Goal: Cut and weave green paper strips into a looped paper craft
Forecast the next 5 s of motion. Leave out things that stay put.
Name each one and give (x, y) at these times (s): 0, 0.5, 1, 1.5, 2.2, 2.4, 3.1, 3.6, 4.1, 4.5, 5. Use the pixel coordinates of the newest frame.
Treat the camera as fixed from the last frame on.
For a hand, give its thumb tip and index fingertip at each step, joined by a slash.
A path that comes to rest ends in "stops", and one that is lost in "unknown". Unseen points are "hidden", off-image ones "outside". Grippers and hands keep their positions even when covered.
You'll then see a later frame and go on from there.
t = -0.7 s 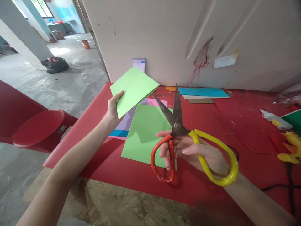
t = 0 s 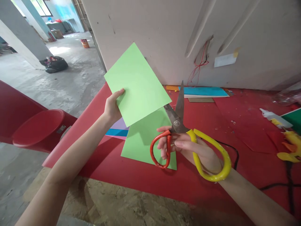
scissors with red and yellow handles: (179, 127) (192, 123) (190, 129) (190, 135) (188, 140) (186, 140) (191, 138) (190, 139) (186, 139) (196, 115) (206, 107)
folded green paper sheet: (137, 85) (155, 85) (146, 68) (132, 54) (134, 58) (140, 63) (145, 68) (143, 67) (129, 57) (130, 81) (151, 90)
left hand: (124, 90)/(130, 90) (145, 111)/(153, 106) (144, 103)/(142, 90) (131, 100)/(129, 83) (131, 101)/(134, 87) (135, 105)/(136, 87) (143, 110)/(144, 98) (142, 109)/(142, 96) (132, 98)/(131, 89) (134, 96)/(133, 92) (149, 108)/(151, 101)
right hand: (173, 141)/(159, 133) (177, 134)/(167, 140) (180, 139)/(166, 132) (188, 141)/(169, 146) (181, 148)/(167, 151) (177, 153)/(164, 149) (186, 141)/(172, 149) (181, 141)/(171, 151) (176, 150)/(167, 149) (188, 120)/(193, 118) (168, 114)/(164, 104)

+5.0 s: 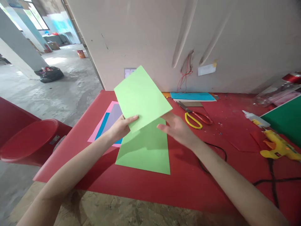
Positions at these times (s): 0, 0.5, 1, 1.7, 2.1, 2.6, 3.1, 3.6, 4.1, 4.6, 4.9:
folded green paper sheet: (141, 99) (153, 109) (156, 105) (150, 81) (150, 99) (156, 114) (164, 101) (165, 102) (164, 101) (140, 97) (150, 103)
left hand: (139, 115)/(143, 108) (154, 135)/(155, 111) (145, 134)/(158, 116) (122, 115)/(128, 91) (123, 100)/(125, 97) (125, 106)/(126, 98) (131, 105)/(130, 105) (130, 106)/(130, 105) (131, 106)/(130, 105) (146, 134)/(149, 111) (144, 124)/(148, 115)
right hand: (157, 120)/(154, 111) (154, 126)/(153, 128) (160, 130)/(155, 109) (187, 111)/(174, 93) (188, 108)/(186, 87) (179, 110)/(176, 113) (192, 109)/(195, 96) (192, 110)/(195, 96) (191, 109)/(193, 97) (154, 144)/(144, 118) (182, 107)/(176, 104)

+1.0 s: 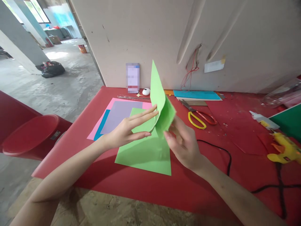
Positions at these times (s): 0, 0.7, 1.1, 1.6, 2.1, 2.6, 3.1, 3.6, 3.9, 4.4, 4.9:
folded green paper sheet: (159, 104) (153, 77) (152, 97) (158, 113) (167, 99) (169, 100) (167, 100) (143, 94) (152, 101) (158, 147) (153, 145)
left hand: (146, 134)/(161, 115) (122, 113)/(129, 88) (124, 97)/(126, 94) (126, 103)/(127, 95) (132, 103)/(131, 102) (131, 104)/(131, 103) (131, 104)/(131, 102) (147, 134)/(151, 110) (146, 124)/(149, 114) (139, 122)/(147, 118) (144, 137)/(138, 144)
right hand: (163, 131)/(158, 108) (192, 111)/(180, 91) (193, 108)/(192, 84) (183, 109)/(180, 113) (198, 108)/(202, 94) (199, 110)/(202, 95) (197, 109)/(199, 96) (156, 145)/(146, 117) (188, 107)/(181, 102) (162, 131)/(163, 142) (185, 131)/(180, 135)

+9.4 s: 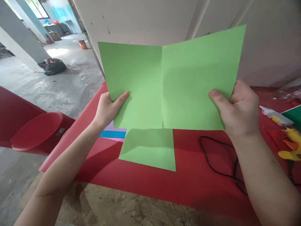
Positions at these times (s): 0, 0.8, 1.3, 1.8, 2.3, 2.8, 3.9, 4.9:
folded green paper sheet: (163, 87) (171, 79) (170, 104) (164, 108) (161, 110) (166, 106) (168, 108) (171, 123)
left hand: (128, 92)/(129, 95) (129, 94)/(127, 97) (131, 100)/(132, 99) (131, 95)/(132, 94) (136, 106)/(132, 107) (135, 101)/(132, 98) (134, 103)/(129, 97) (130, 97)/(130, 101)
right hand: (207, 91)/(213, 79) (211, 92)/(215, 84) (221, 98)/(214, 85) (198, 99)/(200, 93) (189, 103)/(191, 105) (200, 98)/(202, 95) (206, 99)/(207, 95) (208, 97)/(208, 99)

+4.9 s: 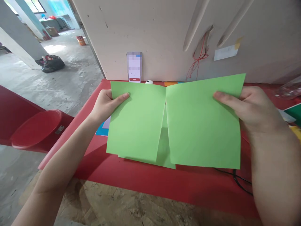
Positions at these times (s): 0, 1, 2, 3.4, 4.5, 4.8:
folded green paper sheet: (172, 121) (164, 127) (155, 114) (149, 115) (164, 124) (163, 126)
green paper half sheet: hidden (136, 109) (133, 94) (134, 80) (122, 128) (122, 128)
left hand: (129, 94)/(129, 98) (156, 118)/(154, 111) (148, 110)/(147, 109) (137, 96)/(137, 103) (168, 143)/(165, 110) (170, 146)/(162, 118)
right hand: (210, 93)/(210, 95) (174, 105)/(173, 107) (171, 108)/(173, 106) (172, 106)/(166, 106) (195, 108)/(178, 105) (181, 122)/(185, 120)

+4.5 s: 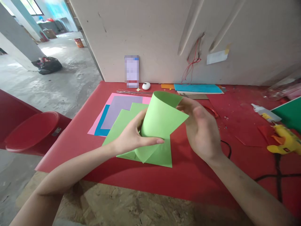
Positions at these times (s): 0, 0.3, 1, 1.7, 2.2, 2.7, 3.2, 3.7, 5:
folded green paper sheet: (159, 122) (158, 124) (151, 145) (152, 144) (155, 150) (148, 138) (138, 158) (134, 163) (153, 156)
left hand: (163, 140)/(160, 110) (165, 143)/(158, 118) (164, 147)/(162, 143) (166, 146)/(163, 139) (157, 121)/(133, 128) (153, 119)/(134, 123) (161, 145)/(143, 135) (158, 152)/(136, 142) (142, 152)/(123, 150)
right hand: (186, 108)/(171, 105) (174, 120)/(177, 118) (164, 137)/(178, 149) (168, 132)/(179, 145) (175, 110)/(180, 116) (170, 115)/(174, 116) (154, 144)/(163, 148) (158, 150)/(179, 155) (171, 151)/(187, 151)

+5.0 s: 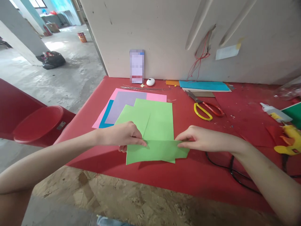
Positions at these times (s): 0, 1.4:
left hand: (147, 146)/(128, 144) (162, 143)/(161, 145)
right hand: (175, 147)/(191, 147) (164, 144)/(179, 157)

